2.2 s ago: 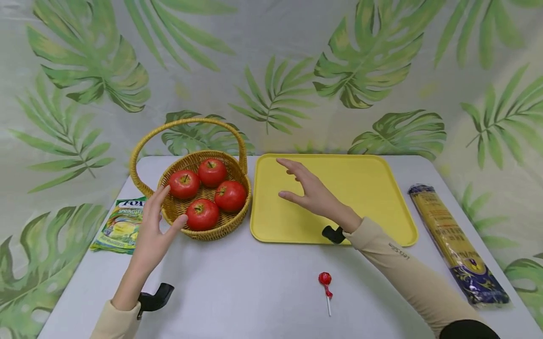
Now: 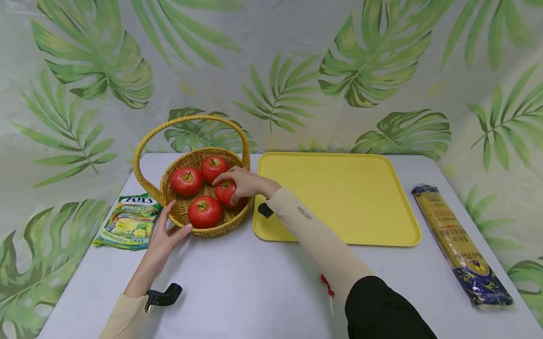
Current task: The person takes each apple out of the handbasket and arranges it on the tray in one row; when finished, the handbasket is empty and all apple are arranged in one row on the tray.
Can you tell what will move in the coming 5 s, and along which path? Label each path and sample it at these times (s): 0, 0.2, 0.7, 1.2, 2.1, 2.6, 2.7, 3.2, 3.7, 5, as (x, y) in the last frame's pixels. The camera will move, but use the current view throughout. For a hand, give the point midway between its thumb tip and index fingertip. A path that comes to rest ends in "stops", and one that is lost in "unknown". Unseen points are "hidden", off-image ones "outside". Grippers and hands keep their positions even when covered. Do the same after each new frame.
red apple: (230, 193) (227, 188) (238, 180) (267, 175) (280, 187) stops
right hand: (228, 193) (227, 188) (237, 180) (265, 174) (278, 185) (278, 184) (279, 182) (268, 169) (226, 185) (202, 203)

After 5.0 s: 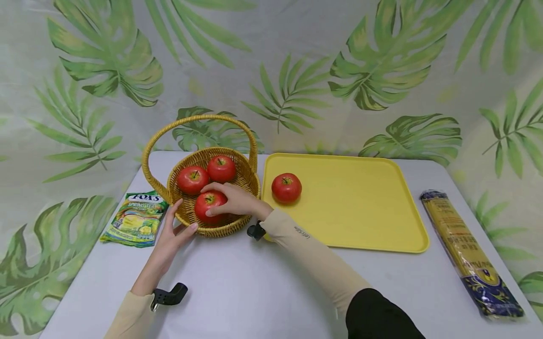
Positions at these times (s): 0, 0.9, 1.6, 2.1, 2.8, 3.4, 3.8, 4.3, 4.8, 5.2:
red apple: (212, 207) (267, 173) (324, 179) (324, 190) stops
right hand: (209, 202) (267, 167) (324, 172) (323, 185) (327, 176) (275, 175) (235, 169) (223, 157) (223, 161) (221, 165)

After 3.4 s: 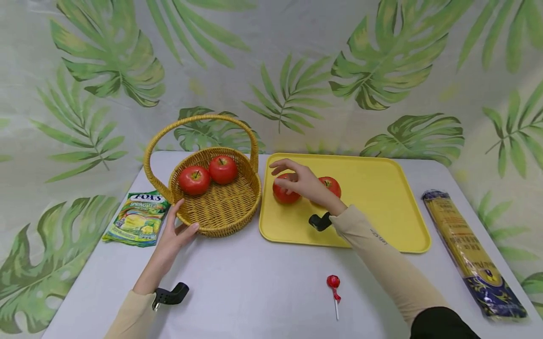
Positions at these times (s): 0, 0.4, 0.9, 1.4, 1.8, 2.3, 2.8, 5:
red apple: (223, 169) (223, 169) (223, 169) (222, 169) (222, 171) (223, 175) (221, 175) (363, 194)
right hand: (276, 174) (236, 169) (224, 157) (225, 161) (222, 165) (223, 169) (221, 168) (364, 188)

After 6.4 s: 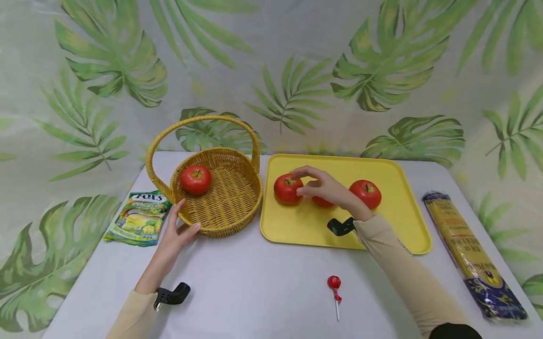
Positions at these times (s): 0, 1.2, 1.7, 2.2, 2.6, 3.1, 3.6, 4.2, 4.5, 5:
red apple: (196, 180) (196, 180) (195, 180) (195, 180) (195, 180) (202, 180) (213, 175) (274, 177) (316, 176) (379, 177)
right hand: (298, 182) (211, 170) (207, 170) (201, 177) (200, 178) (206, 174) (215, 169) (278, 171) (321, 169) (384, 170)

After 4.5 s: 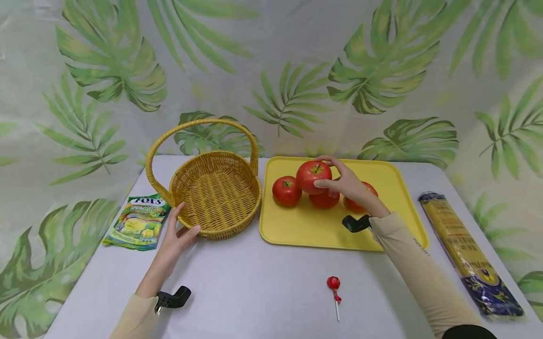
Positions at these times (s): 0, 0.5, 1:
red apple: (314, 177) (376, 178) hidden
right hand: (318, 170) (381, 171) unknown

